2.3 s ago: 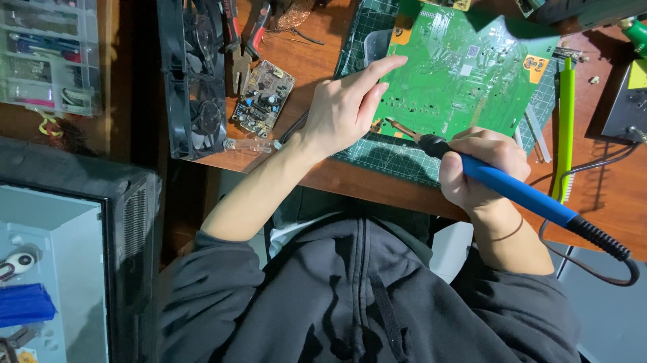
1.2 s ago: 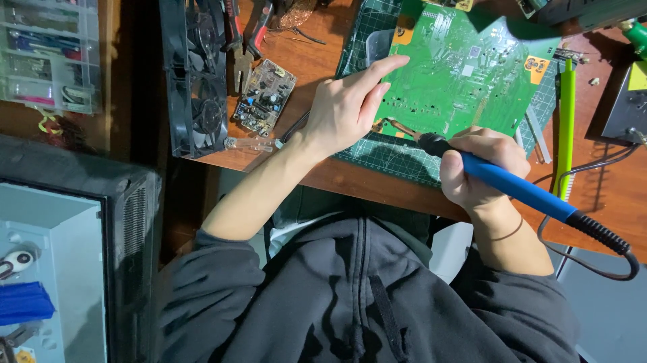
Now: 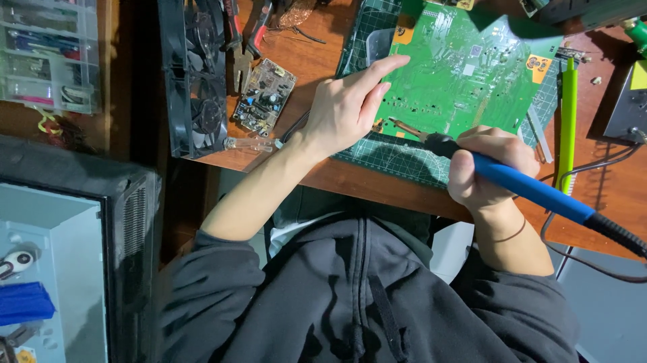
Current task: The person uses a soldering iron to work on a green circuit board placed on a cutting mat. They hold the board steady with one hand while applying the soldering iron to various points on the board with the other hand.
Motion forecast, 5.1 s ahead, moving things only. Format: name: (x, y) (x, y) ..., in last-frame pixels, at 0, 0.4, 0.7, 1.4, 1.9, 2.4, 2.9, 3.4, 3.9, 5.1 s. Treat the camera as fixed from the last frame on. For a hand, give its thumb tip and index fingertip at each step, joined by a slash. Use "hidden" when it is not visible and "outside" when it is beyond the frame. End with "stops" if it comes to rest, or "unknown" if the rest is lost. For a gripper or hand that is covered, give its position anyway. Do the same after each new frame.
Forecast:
blue-handled soldering iron: (514, 180) (507, 191) (504, 193) (496, 184) (505, 188) (498, 182) (506, 187) (511, 184) (505, 187) (491, 203)
right hand: (460, 155)/(465, 143) (455, 159)/(456, 161) (451, 160)/(453, 163) (446, 154)/(454, 145) (453, 155)/(459, 148) (450, 152)/(455, 145) (455, 156)/(464, 149) (458, 151)/(458, 145) (453, 156)/(459, 153) (442, 169)/(443, 160)

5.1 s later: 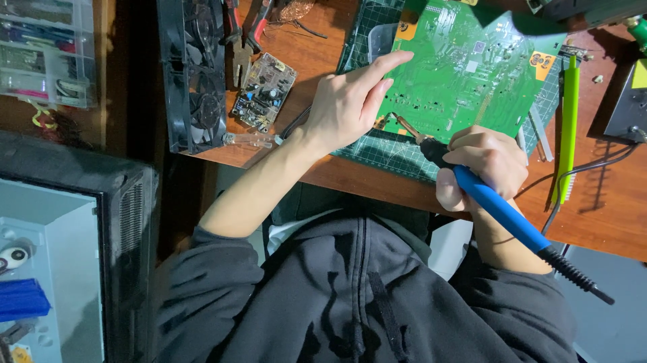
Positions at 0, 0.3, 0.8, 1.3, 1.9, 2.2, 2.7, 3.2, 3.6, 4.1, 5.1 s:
blue-handled soldering iron: (492, 202) (500, 196) (502, 188) (505, 187) (523, 189) (514, 191) (496, 202) (494, 204) (495, 202) (501, 203) (497, 199)
right hand: (444, 167)/(445, 158) (450, 159)/(460, 152) (453, 151)/(463, 150) (458, 151)/(468, 151) (471, 153)/(482, 147) (461, 160)/(464, 156) (448, 163)/(452, 160) (447, 166)/(450, 159) (448, 163)/(451, 157) (450, 161)/(452, 157) (448, 158)/(448, 156)

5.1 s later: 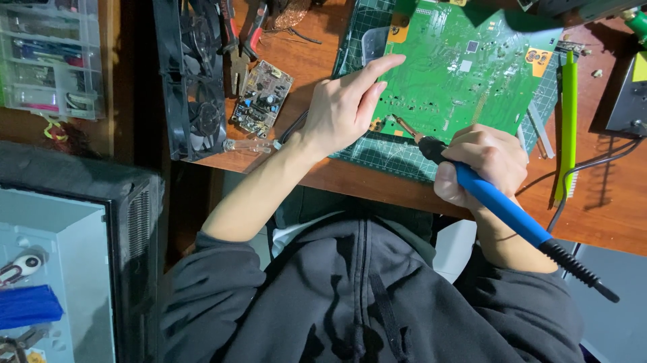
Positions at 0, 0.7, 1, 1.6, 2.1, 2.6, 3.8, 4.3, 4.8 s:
blue-handled soldering iron: (493, 198) (490, 195) (497, 196) (508, 188) (525, 156) (519, 154) (513, 158) stops
right hand: (443, 158)/(443, 156) (440, 156)/(440, 155) (447, 155)/(446, 155) (460, 149)/(464, 147) (484, 131)/(488, 130) (477, 129)/(478, 128) (469, 136)/(474, 130) (477, 139)/(480, 133) (472, 137)/(475, 132)

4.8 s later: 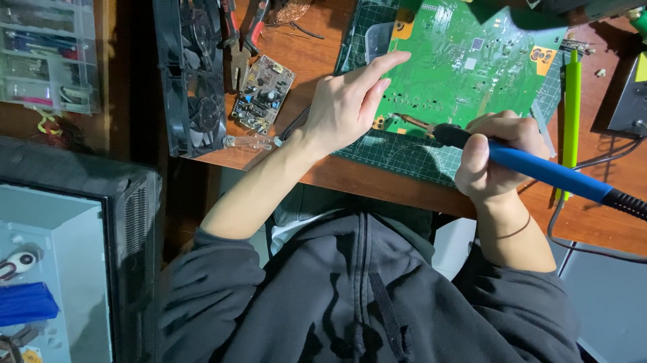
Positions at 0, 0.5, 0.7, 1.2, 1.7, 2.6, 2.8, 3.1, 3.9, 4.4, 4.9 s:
blue-handled soldering iron: (520, 161) (525, 164) (523, 162) (527, 166) (526, 168) (522, 167) (528, 169) (521, 168) (523, 165) (529, 166) (561, 192)
right hand: (477, 136)/(479, 130) (482, 138)/(483, 132) (481, 135)/(482, 130) (486, 140)/(489, 137) (484, 139)/(487, 137) (481, 139)/(484, 138) (484, 139)/(486, 139) (480, 141)/(483, 139) (483, 135)/(486, 136) (488, 139)/(488, 137) (522, 159)/(520, 154)

